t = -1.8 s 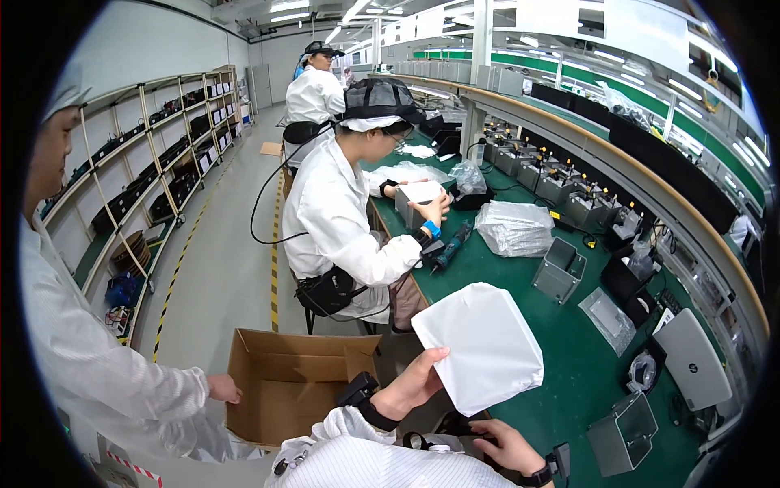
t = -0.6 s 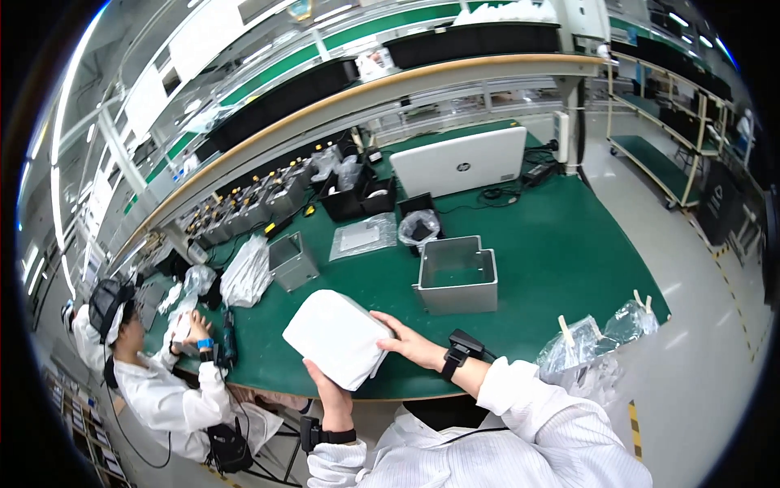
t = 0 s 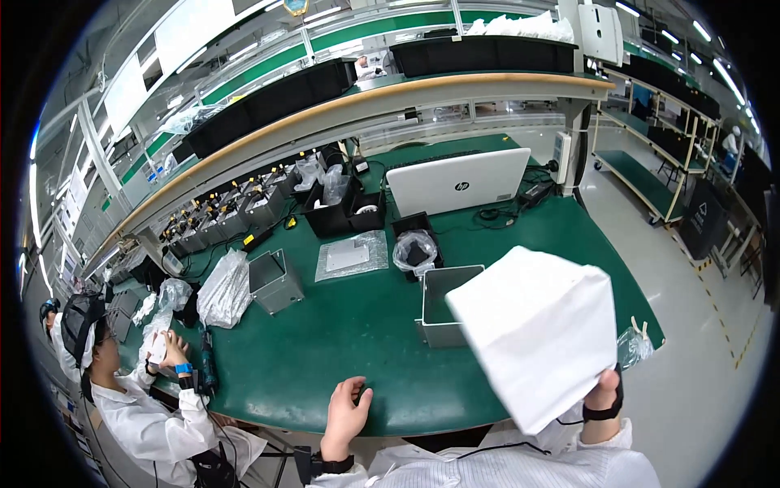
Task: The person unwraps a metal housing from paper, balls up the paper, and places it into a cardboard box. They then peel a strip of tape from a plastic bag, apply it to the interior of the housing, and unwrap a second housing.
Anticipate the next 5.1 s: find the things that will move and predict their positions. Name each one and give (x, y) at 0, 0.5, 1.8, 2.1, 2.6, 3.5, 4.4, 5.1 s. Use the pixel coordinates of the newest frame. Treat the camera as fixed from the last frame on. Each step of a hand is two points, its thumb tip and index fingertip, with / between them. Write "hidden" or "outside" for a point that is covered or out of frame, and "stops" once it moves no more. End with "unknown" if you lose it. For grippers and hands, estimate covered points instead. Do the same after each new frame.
white paper-wrapped housing: (539, 332) (532, 253) stops
silver metal housing: (444, 307) (459, 302) (397, 330) (384, 331) (397, 333) (416, 333) (400, 346) (409, 334)
left hand: (370, 393)/(360, 378) (440, 337)/(430, 332) (385, 374)/(389, 368) (380, 372)/(383, 368) (360, 334)/(349, 320) (391, 329)/(388, 313) (381, 341)/(380, 328) (389, 328)/(383, 308)
right hand: (602, 377)/(576, 326) (567, 261)/(560, 262) (395, 310)/(388, 316) (393, 308)/(388, 319) (419, 254)/(420, 250) (432, 264)/(432, 262) (417, 274)/(421, 273) (428, 265)/(430, 263)

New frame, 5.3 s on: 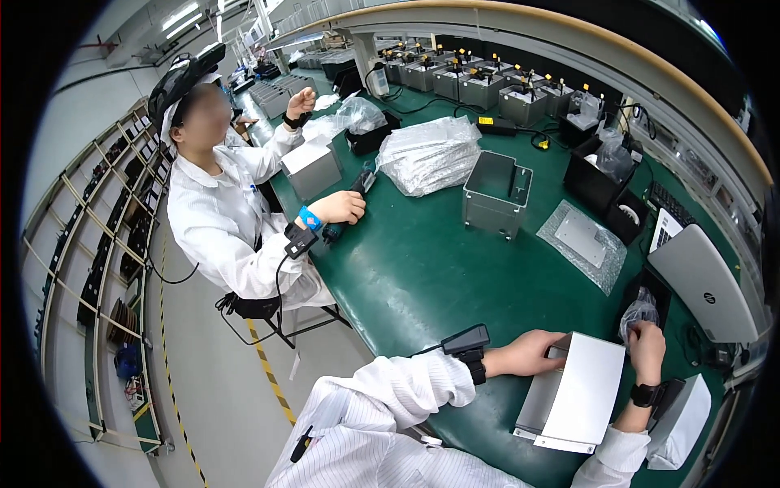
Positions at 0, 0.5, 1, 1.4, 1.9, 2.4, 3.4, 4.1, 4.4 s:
silver metal housing: (573, 393) (573, 393) (572, 391) (575, 392) (574, 396) (572, 404) (563, 425) stops
black adhesive tape strip: hidden hidden hidden hidden (639, 324) (653, 319) (666, 331) (664, 365) (669, 331)
left hand: (561, 361)/(576, 339) (561, 361)/(574, 340) (563, 361)/(576, 341) (561, 361)/(575, 341) (561, 361)/(571, 349) (562, 364)/(568, 358) (554, 326)/(571, 315) (659, 384)/(654, 374) (652, 385)/(651, 373)
right hand: (634, 331)/(637, 329) (635, 330)/(638, 328) (636, 330)/(639, 329) (636, 331)/(641, 331) (648, 322)/(651, 324) (666, 313)/(664, 311) (679, 346)/(680, 339) (665, 379)/(673, 372) (671, 378)/(678, 367)

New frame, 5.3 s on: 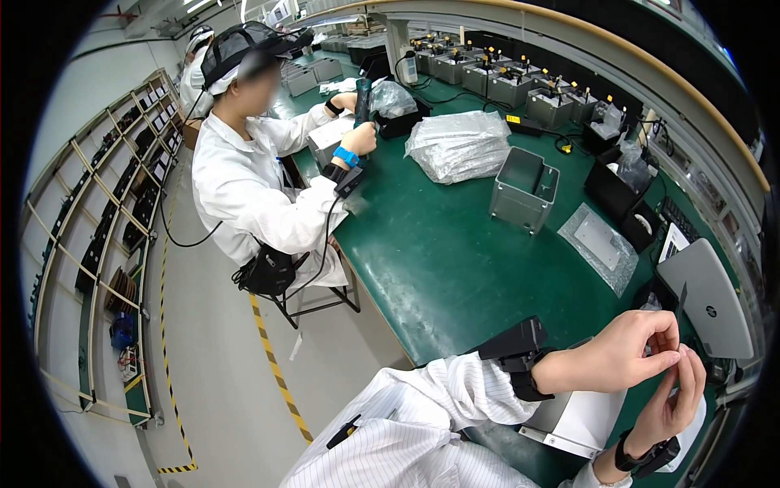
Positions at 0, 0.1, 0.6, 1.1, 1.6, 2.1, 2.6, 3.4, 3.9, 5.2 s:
black adhesive tape strip: (681, 311) (682, 311) (680, 310) (679, 311) (678, 312) (677, 314) (670, 335) (672, 347) (671, 346) (665, 345)
left hand: (673, 361)/(668, 351) (674, 360)/(668, 351) (672, 357)/(666, 354) (671, 366)/(664, 361) (667, 341)/(656, 339) (665, 348)/(654, 346) (653, 357)/(656, 355) (650, 365)/(652, 363) stops
right hand: (676, 367)/(683, 351) (677, 366)/(683, 350) (675, 366)/(683, 350) (681, 370)/(688, 357) (687, 368)/(693, 345) (667, 375)/(673, 355) (656, 369)/(668, 361) (653, 383)/(666, 372) (652, 380)/(664, 369) (650, 376)/(662, 368)

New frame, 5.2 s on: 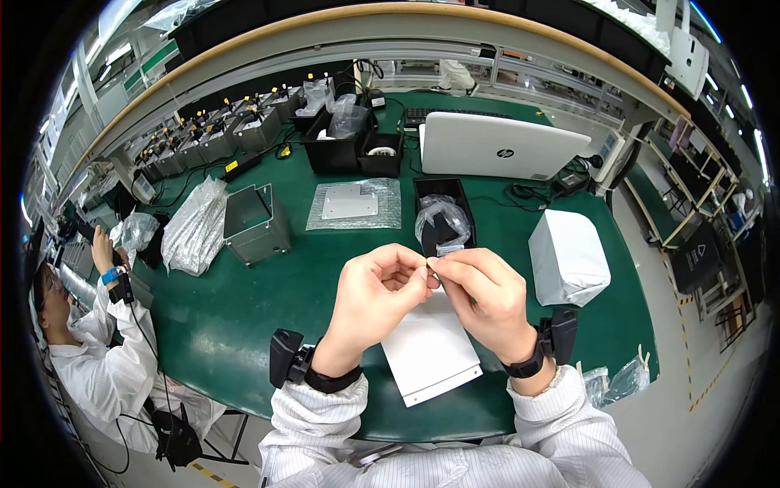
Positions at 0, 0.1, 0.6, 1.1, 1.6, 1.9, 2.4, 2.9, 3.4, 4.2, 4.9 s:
black adhesive tape strip: (429, 242) (429, 242) (431, 237) (426, 236) (438, 259) hidden hidden hidden (492, 430) hidden hidden
left hand: (424, 271)/(429, 270) (424, 271)/(429, 269) (427, 269)/(431, 264) (421, 268)/(426, 263) (408, 280)/(409, 280) (435, 344)/(436, 338) (480, 469)/(481, 451) (499, 446)/(503, 433) (480, 419)/(478, 418) (486, 417)/(485, 417) (449, 438)/(448, 440)
right hand: (444, 276)/(440, 263) (444, 277)/(439, 264) (448, 275)/(443, 260) (444, 277)/(438, 261) (442, 299)/(439, 282) (482, 362)/(471, 349) (511, 477)/(513, 470) (528, 454)/(527, 444) (513, 432)/(513, 422) (496, 418)/(493, 414) (449, 442)/(436, 444)

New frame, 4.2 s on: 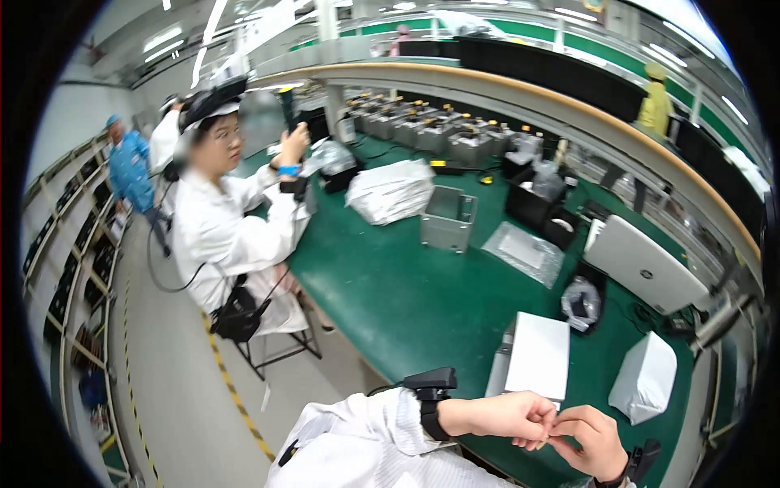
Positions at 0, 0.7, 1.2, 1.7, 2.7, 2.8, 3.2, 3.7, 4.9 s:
left hand: (543, 438)/(542, 438) (512, 437)/(509, 440) (507, 436)/(504, 441) (512, 433)/(507, 439) (510, 437)/(508, 440) (510, 437)/(508, 440) (510, 440)/(507, 440) (509, 439)/(505, 442) (509, 437)/(511, 436)
right hand: (549, 442)/(555, 431) (515, 437)/(514, 426) (510, 438)/(510, 428) (513, 435)/(514, 425) (513, 439)/(515, 428) (513, 439)/(514, 428) (509, 440)/(512, 429) (509, 439)/(510, 426) (514, 438)/(518, 425)

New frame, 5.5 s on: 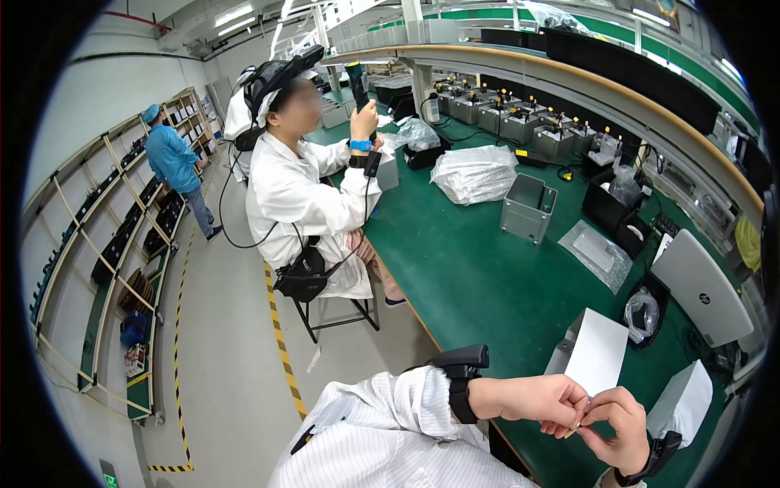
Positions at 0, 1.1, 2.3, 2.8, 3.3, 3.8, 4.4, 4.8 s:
silver metal housing: (589, 353) (589, 353) (589, 353) (589, 353) (589, 353) (589, 353) (589, 353) (586, 368)
black adhesive tape strip: (578, 426) (599, 430) hidden hidden outside outside (587, 420) (531, 347)
yellow tape backing paper: (569, 432) (591, 432) outside outside outside outside hidden hidden
left hand: (572, 425)/(573, 426) (591, 425)/(586, 426) outside outside outside outside (578, 416)/(575, 412) (525, 339)/(520, 344)
right hand: (577, 432)/(589, 423) (589, 437)/(606, 424) unknown

